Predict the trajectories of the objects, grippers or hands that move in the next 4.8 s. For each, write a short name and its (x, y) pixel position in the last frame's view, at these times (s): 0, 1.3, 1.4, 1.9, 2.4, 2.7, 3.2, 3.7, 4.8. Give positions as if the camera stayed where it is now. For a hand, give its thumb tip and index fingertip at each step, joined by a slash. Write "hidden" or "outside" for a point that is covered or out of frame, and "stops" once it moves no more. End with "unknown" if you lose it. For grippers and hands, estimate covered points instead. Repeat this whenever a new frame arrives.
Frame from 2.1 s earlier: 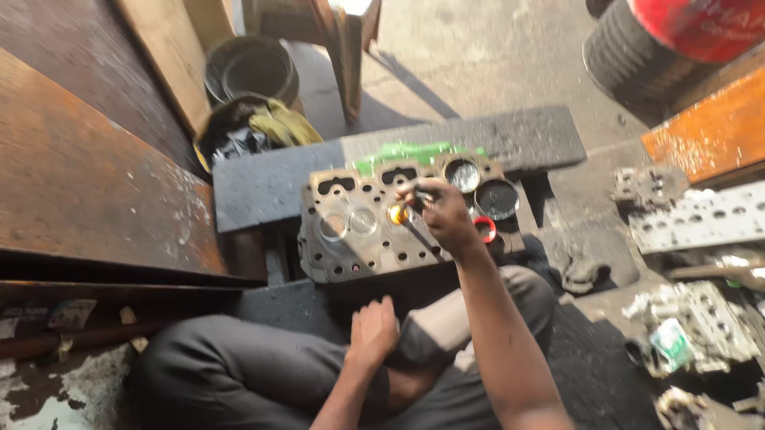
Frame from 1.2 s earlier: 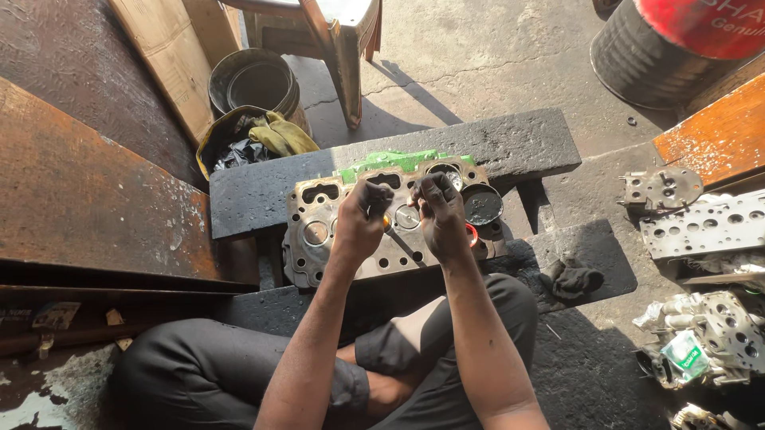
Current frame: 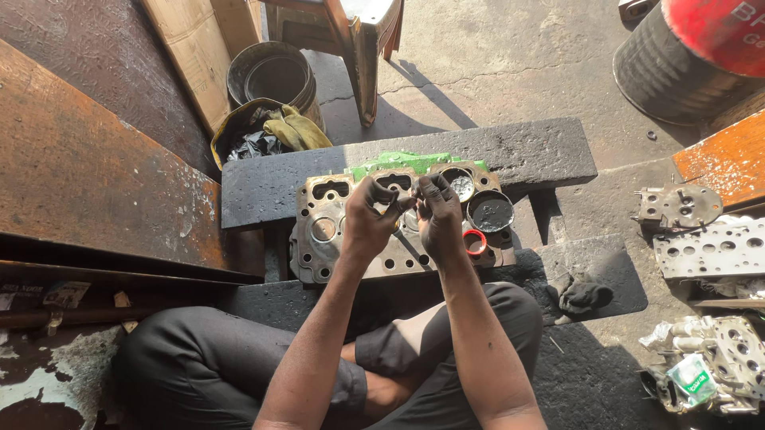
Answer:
valve lapping stick with orange suction cup: (396, 209) (395, 211) (391, 212) (388, 214) (372, 199) (379, 208) (381, 202) (370, 205) (376, 202)
left hand: (403, 206)/(387, 203) (425, 235)/(392, 186) (418, 214)/(391, 172) (407, 255)/(378, 215) (336, 234)/(321, 221) (333, 228)/(320, 217) (331, 234)/(319, 221) (335, 237)/(321, 221) (339, 232)/(323, 217)
right hand: (426, 179)/(425, 190) (444, 138)/(447, 133) (418, 140)/(451, 125) (443, 135)/(448, 120) (376, 190)/(371, 183) (382, 204)/(378, 193) (388, 194)/(378, 185) (377, 200)/(384, 175) (398, 193)/(382, 191)

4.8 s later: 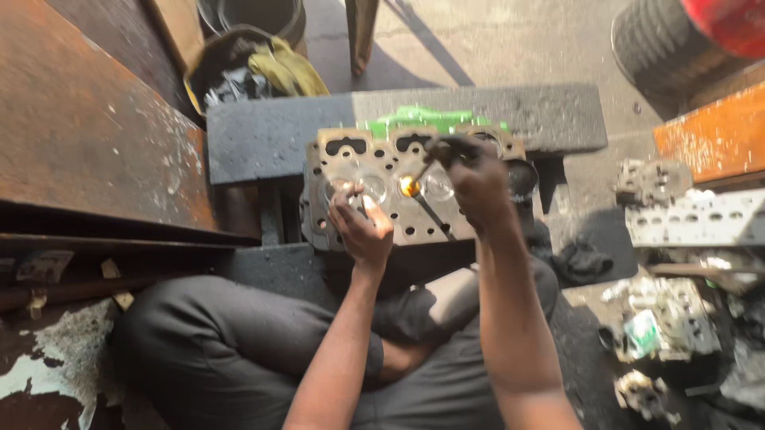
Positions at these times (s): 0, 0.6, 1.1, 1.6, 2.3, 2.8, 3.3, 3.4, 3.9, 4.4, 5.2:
valve lapping stick with orange suction cup: (423, 171) (426, 167) (435, 185) (443, 174) (444, 177) (439, 170) (428, 175) (432, 173) (432, 183) (446, 181) (441, 165)
steel engine valve: (409, 188) (414, 181) (422, 197) (433, 193) (429, 195) (424, 192) (425, 199) (423, 198) (421, 200) (429, 201) hidden
left hand: (369, 199)/(354, 181) (368, 205)/(357, 183) (388, 192)/(358, 170) (406, 187)/(367, 159) (416, 224)/(403, 183) (418, 226)/(402, 182) (402, 242)/(392, 191) (397, 254)/(389, 216) (386, 295)/(382, 291) (384, 284)/(379, 281) (440, 149)/(434, 102)
right hand: (449, 164)/(431, 159) (446, 151)/(440, 140) (426, 185)/(449, 186) (484, 166)/(468, 174) (435, 186)/(448, 155) (434, 179)/(440, 166) (422, 181)/(433, 170) (429, 189)/(433, 166) (419, 179)/(441, 159) (480, 114)/(469, 160) (486, 105)/(471, 90)

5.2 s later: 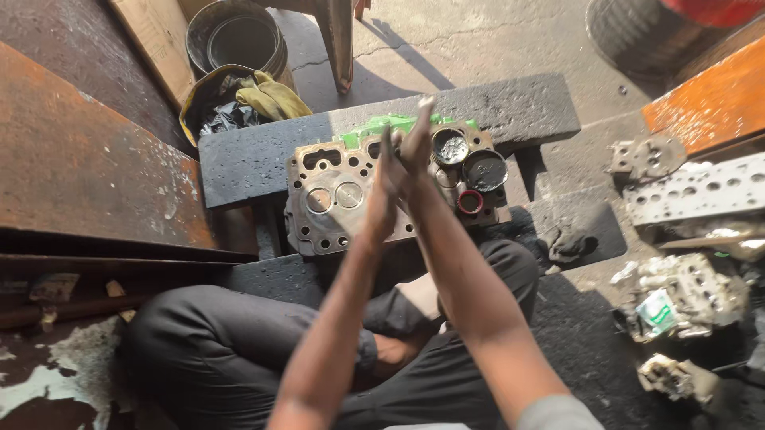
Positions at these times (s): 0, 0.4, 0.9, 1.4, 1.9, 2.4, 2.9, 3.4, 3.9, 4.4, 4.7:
valve lapping stick with orange suction cup: (398, 167) (395, 163) (399, 174) (401, 173) (401, 173) (401, 173) (390, 178) (382, 174) (393, 165) (389, 173) (390, 175)
steel engine valve: hidden hidden hidden (398, 190) (398, 190) (398, 190) (385, 196) (377, 195) (381, 191) (383, 188) (381, 194)
left hand: (384, 150)/(378, 112) (398, 168)/(385, 118) (423, 214)/(393, 161) (454, 195)/(455, 150) (444, 181)/(461, 153) (454, 198)/(460, 157) (361, 232)/(367, 191) (361, 223)/(360, 187) (357, 222)/(365, 182) stops
right hand: (428, 107)/(417, 97) (416, 131)/(398, 119) (448, 96)/(458, 86) (622, 163)/(599, 144) (614, 147)/(592, 133) (581, 130)/(557, 125) (392, 185)/(389, 155) (378, 180)/(378, 168) (385, 165)/(383, 156) (386, 174)/(384, 167) (378, 178)/(386, 174)

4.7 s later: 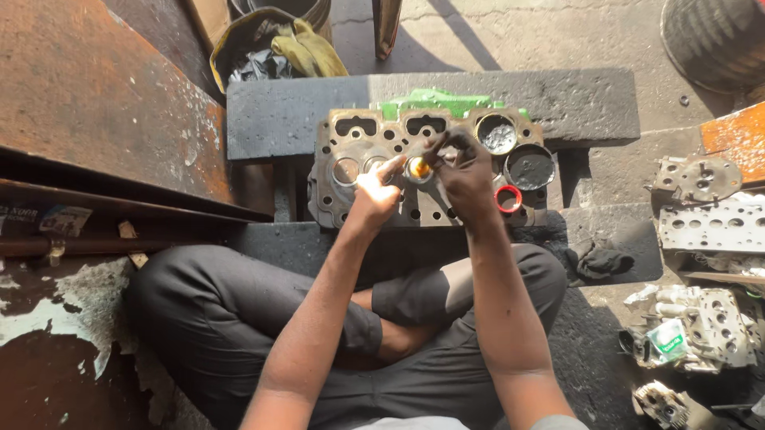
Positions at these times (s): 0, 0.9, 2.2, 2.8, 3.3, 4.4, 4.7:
valve lapping stick with orange suction cup: (433, 150) (428, 157) (414, 149) (424, 152) (433, 155) (425, 140) (428, 148)
left hand: (392, 190)/(402, 155) (400, 266)/(397, 265) (416, 75)/(435, 53) (451, 165)/(436, 106) (457, 159)/(435, 97) (276, 134)/(299, 121) (394, 124)/(403, 103)
right hand: (423, 152)/(433, 148) (413, 153)/(423, 148) (454, 111)/(455, 95) (470, 79)/(512, 55) (504, 67)/(506, 59) (422, 74)/(425, 92) (468, 99)/(431, 105)

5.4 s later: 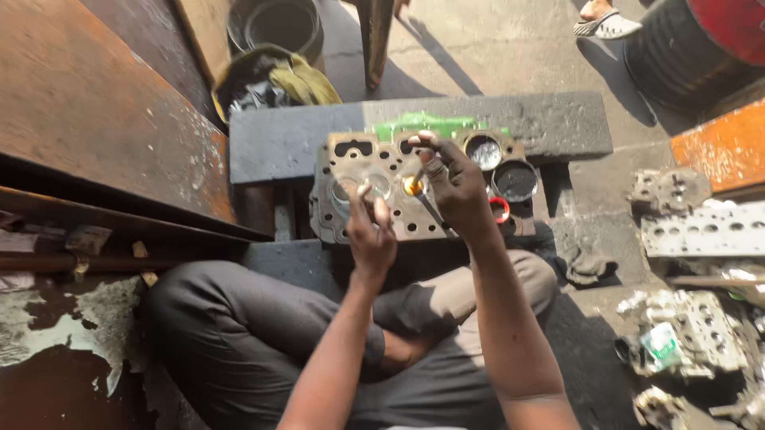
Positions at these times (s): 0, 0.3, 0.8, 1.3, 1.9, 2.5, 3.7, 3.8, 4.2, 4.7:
valve lapping stick with orange suction cup: (424, 170) (420, 154) (399, 156) (400, 148) (414, 151) (411, 154) (400, 161) (415, 154) (436, 139) outside
steel engine valve: (412, 188) (398, 175) (389, 171) (389, 163) (391, 164) (393, 173) (392, 175) (398, 166) (406, 162) (701, 280)
left hand: (379, 201)/(370, 184) (364, 197)/(357, 184) (357, 193)/(350, 180) (360, 190)/(351, 176) (362, 193)/(353, 178) (363, 195)/(355, 182) (363, 193)/(353, 180) (363, 194)/(355, 181) (367, 193)/(361, 181) (505, 227)/(506, 212)
right hand: (434, 155)/(423, 146) (424, 138)/(418, 129) (398, 156)/(403, 145) (419, 152)/(415, 146) (427, 136)/(419, 131) (429, 153)/(423, 137) (422, 163)/(406, 144) (424, 159)/(409, 145) (432, 134)/(433, 122) outside

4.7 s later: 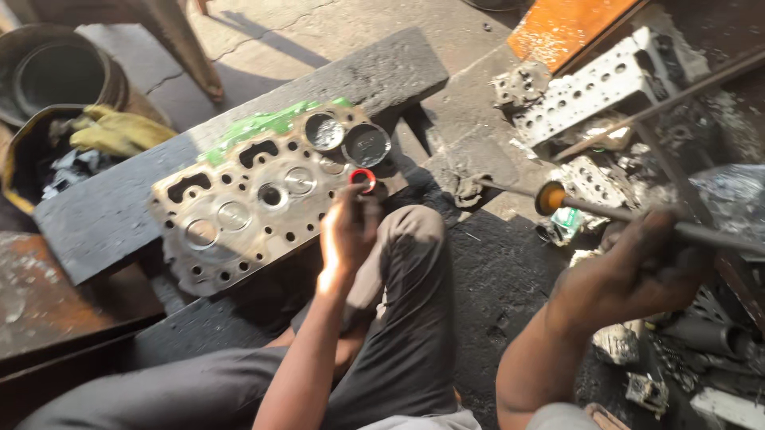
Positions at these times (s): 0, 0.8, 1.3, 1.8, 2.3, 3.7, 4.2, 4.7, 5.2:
valve lapping stick with orange suction cup: (651, 222) (719, 270) (628, 250) (497, 257) (373, 144) hidden hidden hidden hidden
steel engine valve: (514, 190) (568, 231) (471, 308) (382, 343) (290, 315) (165, 224) (233, 264) (250, 269) (239, 274)
dark cloth rag: (470, 191) (475, 185) (457, 271) (380, 363) (279, 412) (234, 289) (233, 278) (248, 285) (227, 291)
left hand: (369, 204)/(363, 190) (481, 193)/(476, 171) (460, 275)/(453, 261) (389, 364)/(383, 329) (282, 392)/(290, 364) (181, 283)/(179, 273) (165, 293)/(167, 261) (211, 289)/(215, 263) (183, 287)/(182, 269)
right hand: (664, 218)/(651, 210) (730, 260)/(691, 264) (636, 232)/(611, 247) (498, 241)/(481, 265) (372, 118)/(361, 149) (272, 275)/(261, 269) (301, 238)/(285, 232) (262, 260)/(259, 262) (279, 278)/(253, 274)

